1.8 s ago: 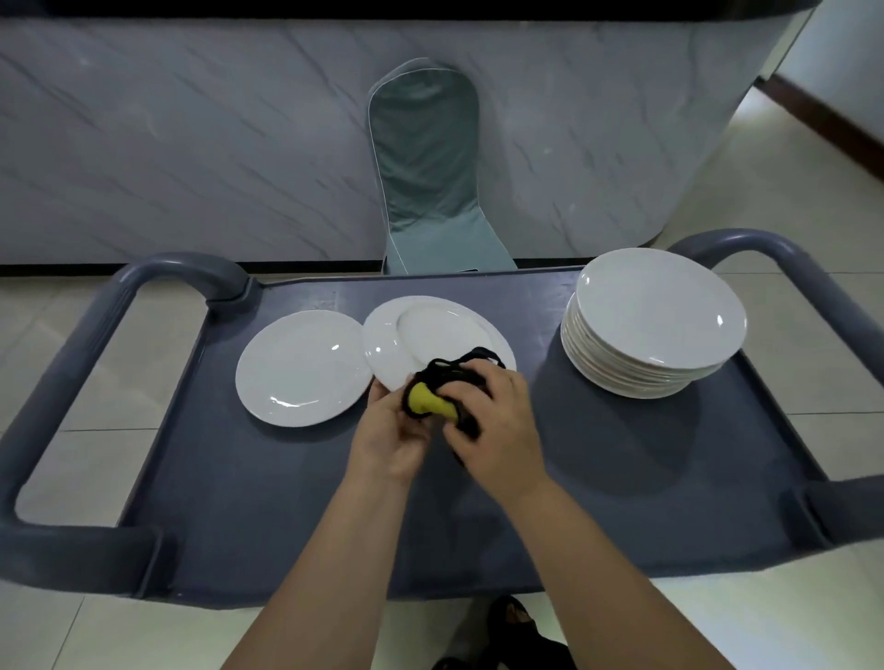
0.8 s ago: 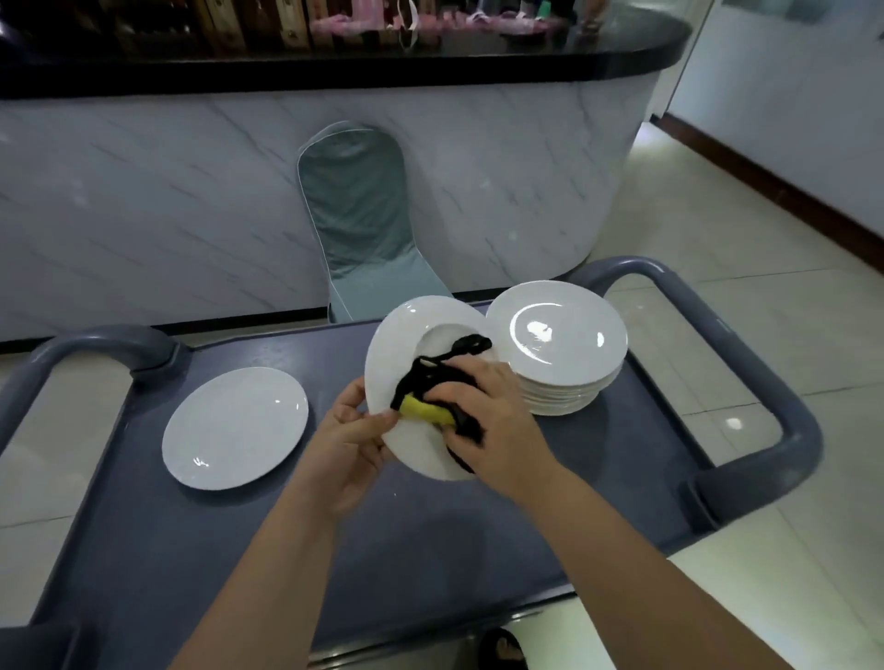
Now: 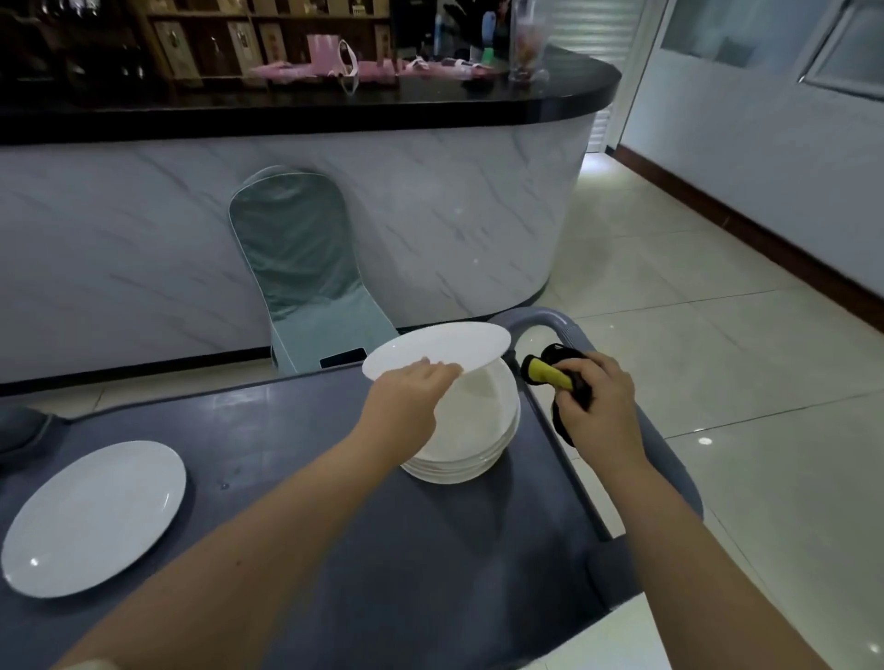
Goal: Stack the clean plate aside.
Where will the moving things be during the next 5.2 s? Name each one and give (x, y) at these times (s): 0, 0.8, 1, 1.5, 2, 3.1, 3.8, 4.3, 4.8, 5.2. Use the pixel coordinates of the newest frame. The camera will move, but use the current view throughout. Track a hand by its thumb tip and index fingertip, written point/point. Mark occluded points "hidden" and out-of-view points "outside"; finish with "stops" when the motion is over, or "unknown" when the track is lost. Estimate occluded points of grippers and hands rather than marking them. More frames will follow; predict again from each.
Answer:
white round plate: (437, 351) (437, 392) (460, 392) stops
white round plate: (94, 518) (94, 518) (94, 518) (94, 518) (103, 515) outside (119, 540) (136, 515) (148, 543) (215, 536)
yellow and black cloth: (558, 381) (503, 390) (426, 394) (174, 507) (152, 524) (181, 530) (118, 578) (131, 560) (159, 583) (163, 524)
left hand: (404, 410)/(447, 378) (452, 460)/(462, 442) (390, 441)/(390, 421) (31, 589)/(20, 581) (41, 571)/(36, 581) outside (99, 649)/(54, 574) (114, 638)/(82, 535) (133, 657)/(91, 548) (179, 654)/(157, 544)
right hand: (559, 389)/(554, 368) (506, 401)/(498, 379) (434, 408)/(424, 382) (187, 518)/(169, 496) (161, 536)/(143, 515) (197, 540)/(162, 526) (149, 605)/(107, 569) (154, 595)/(107, 559) (180, 611)/(137, 578) (182, 557)/(147, 513)

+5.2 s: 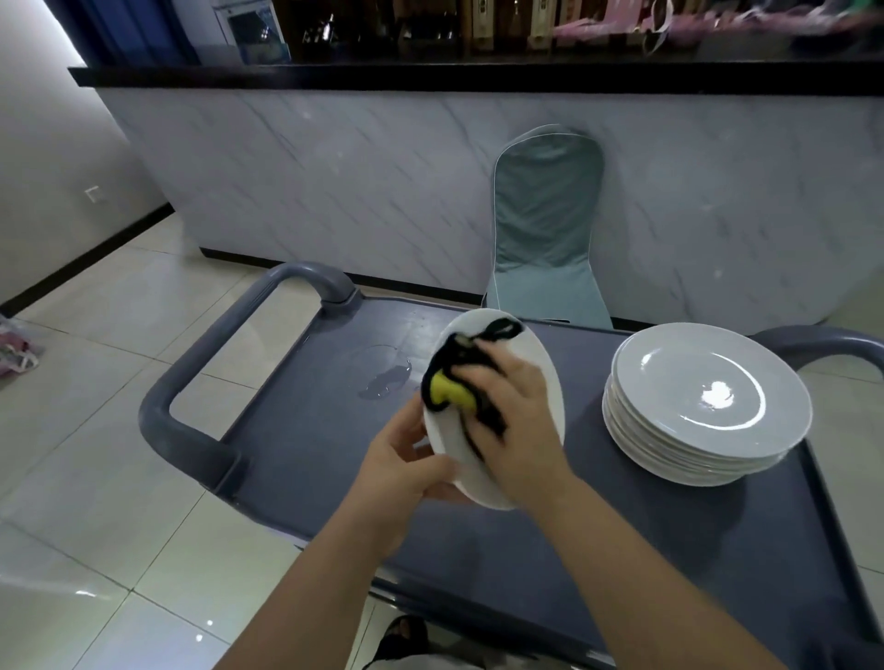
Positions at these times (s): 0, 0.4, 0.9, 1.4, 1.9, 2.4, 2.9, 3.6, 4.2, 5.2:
white round plate: (495, 407) (447, 401) (445, 431) (449, 400) (453, 387) (467, 398) (453, 380) (467, 385) (474, 335) (488, 374)
yellow and black cloth: (463, 381) (563, 362) (479, 370) (475, 354) (489, 336) (508, 364) (544, 403) (554, 405) (577, 364) (542, 374)
left hand: (459, 476)/(463, 392) (382, 384)/(389, 369) (410, 368)/(411, 380) (426, 342)/(428, 353) (415, 322)/(428, 331) (466, 336)/(450, 339) (372, 325)/(388, 343) (377, 332)/(396, 346) (394, 278)/(405, 300) (418, 339)/(441, 361)
right hand: (466, 412)/(457, 368) (556, 367)/(555, 342) (462, 384)/(455, 343) (450, 366)/(461, 345) (460, 347)/(471, 330) (486, 365)/(496, 359) (509, 359)/(515, 355) (527, 359)/(532, 363) (538, 315)/(544, 313) (537, 384)/(541, 359)

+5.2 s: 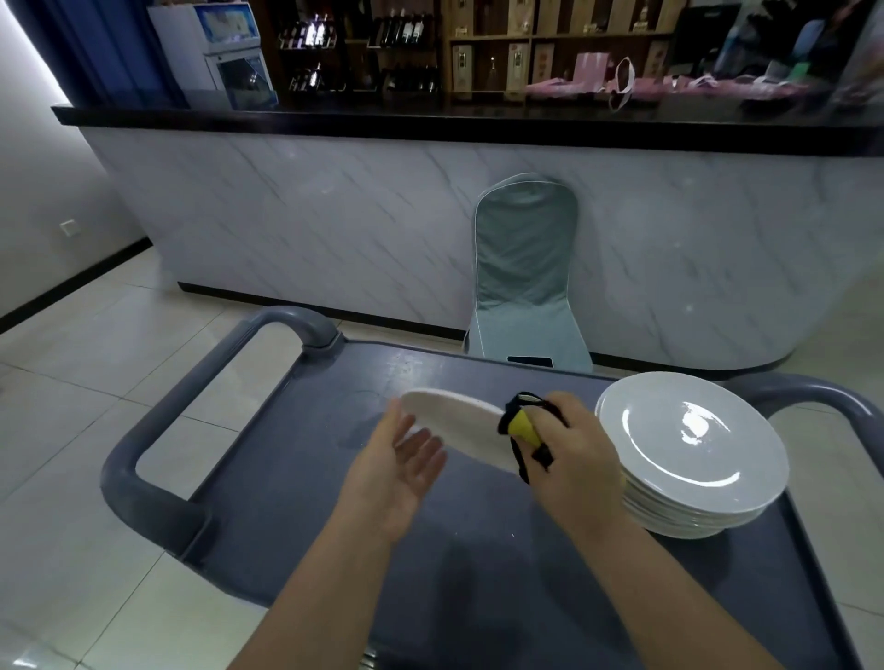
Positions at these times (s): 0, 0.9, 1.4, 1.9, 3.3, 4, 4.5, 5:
white round plate: (472, 430) (469, 470) (462, 436) (476, 452) (476, 395) (496, 439) (495, 417) (500, 401)
yellow and black cloth: (526, 431) (433, 451) (471, 441) (517, 454) (479, 452) (561, 386) (538, 418) (561, 387)
left hand: (402, 397)/(424, 417) (420, 484)/(426, 446) (447, 469)/(430, 417) (462, 490)/(452, 436) (463, 427)/(451, 396) (447, 461)/(451, 405) (459, 457)/(458, 399) (471, 445)/(472, 392)
right hand: (522, 441)/(525, 416) (433, 482)/(424, 432) (486, 473)/(465, 423) (522, 477)/(513, 435) (483, 486)/(478, 443) (550, 381)/(543, 369) (545, 442)/(538, 409) (563, 407)/(561, 371)

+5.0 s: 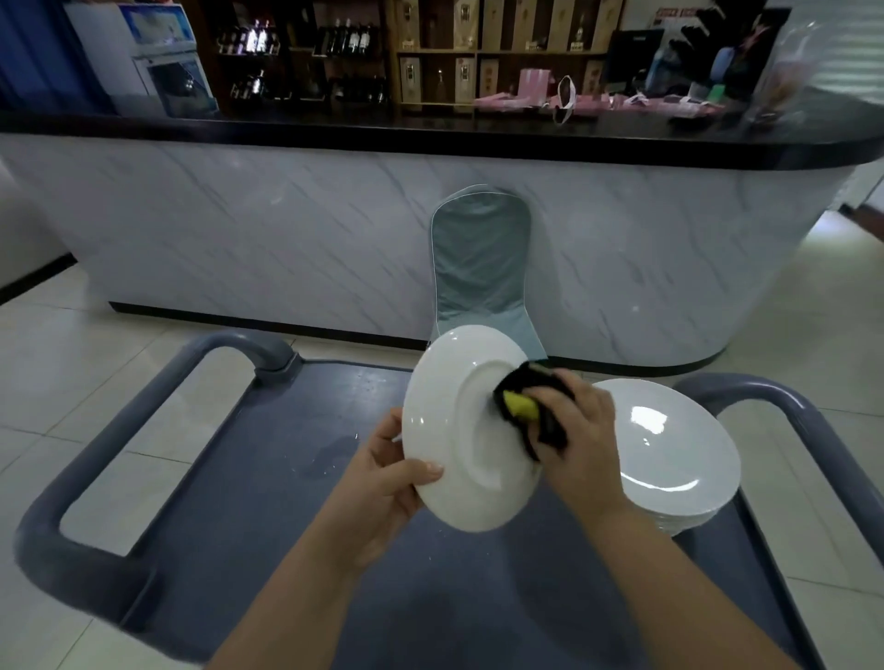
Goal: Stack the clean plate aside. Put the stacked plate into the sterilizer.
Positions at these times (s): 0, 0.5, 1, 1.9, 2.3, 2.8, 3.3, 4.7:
white round plate: (472, 427) (418, 453) (378, 462) (334, 429) (354, 405) (367, 414) (499, 391) (647, 437)
yellow and black cloth: (530, 405) (510, 426) (406, 376) (436, 403) (376, 456) (453, 488) (575, 602) (593, 649)
left hand: (445, 477)/(443, 419) (372, 470)/(393, 422) (349, 469)/(367, 428) (282, 435)/(304, 401) (328, 420)/(345, 403) (327, 422)/(347, 392) (477, 392)/(491, 355) (615, 494)/(640, 488)
right hand: (533, 425)/(530, 388) (500, 432)/(497, 407) (399, 397)/(400, 366) (424, 398)/(424, 379) (363, 477)/(365, 443) (437, 506)/(440, 473) (567, 608)/(587, 577) (672, 598)/(664, 581)

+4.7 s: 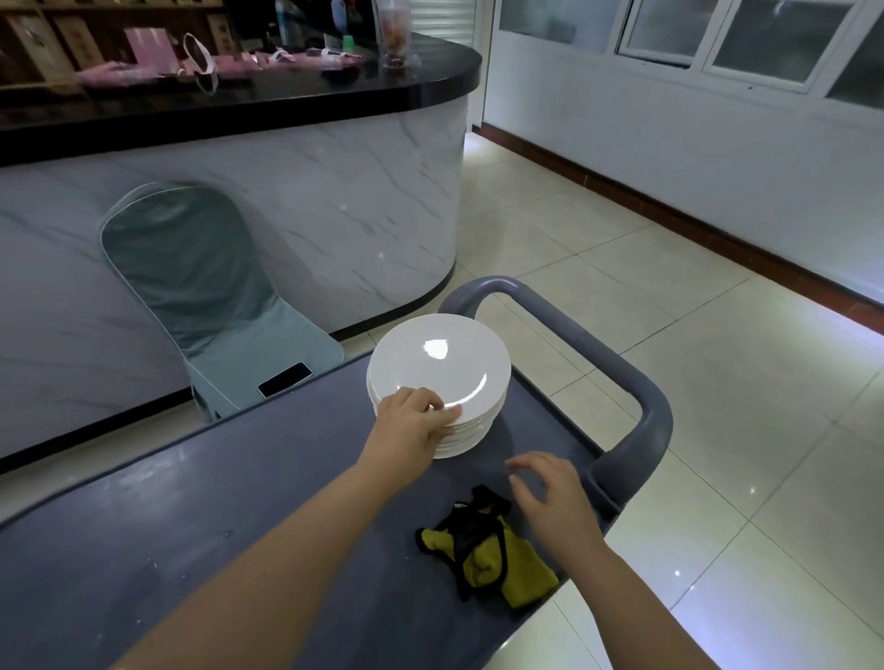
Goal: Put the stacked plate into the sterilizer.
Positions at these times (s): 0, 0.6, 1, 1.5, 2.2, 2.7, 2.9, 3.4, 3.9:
white round plate: (439, 369) (442, 370) (443, 370) (447, 366) (429, 347) (226, 531) outside hidden hidden
small stack of white plates: (439, 383) (442, 378) (443, 376) (446, 370) (429, 350) (229, 532) outside hidden hidden
left hand: (440, 429)/(454, 413) (389, 366)/(376, 370) (386, 359)/(382, 362) (394, 376)/(384, 348) (364, 389)/(356, 356) (149, 661)/(95, 625) outside unknown
right hand: (511, 476)/(501, 469) (498, 368)/(507, 355) (499, 374)/(496, 368) (503, 379)/(498, 370) (496, 332)/(485, 325) (308, 473)/(282, 453) (179, 652)/(140, 631) unknown

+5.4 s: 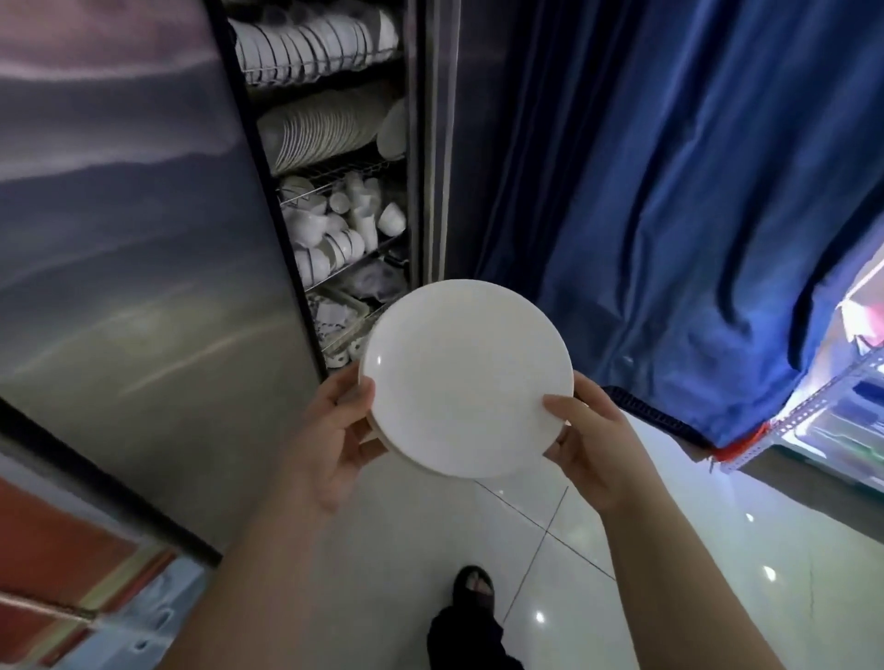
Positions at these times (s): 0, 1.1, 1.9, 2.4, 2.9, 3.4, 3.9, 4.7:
white round plate: (467, 377) (396, 133) (371, 137) (369, 134) (371, 137) (370, 140) (366, 147) (362, 155)
small stack of white plates: (466, 380) (396, 135) (372, 137) (373, 133) (375, 136) (374, 139) (373, 144) (371, 151)
left hand: (374, 386)/(378, 365) (353, 135)/(352, 132) (344, 147)/(345, 149) (349, 146)/(352, 144) (356, 150)/(359, 145) (352, 151)/(354, 154) (347, 156)/(345, 163) (342, 159)/(343, 150)
right hand: (542, 404)/(536, 370) (429, 139)/(429, 130) (395, 128)/(398, 116) (386, 129)/(396, 106) (386, 138)/(396, 115) (385, 137)/(397, 116) (383, 149)/(397, 128) (396, 148)/(403, 132)

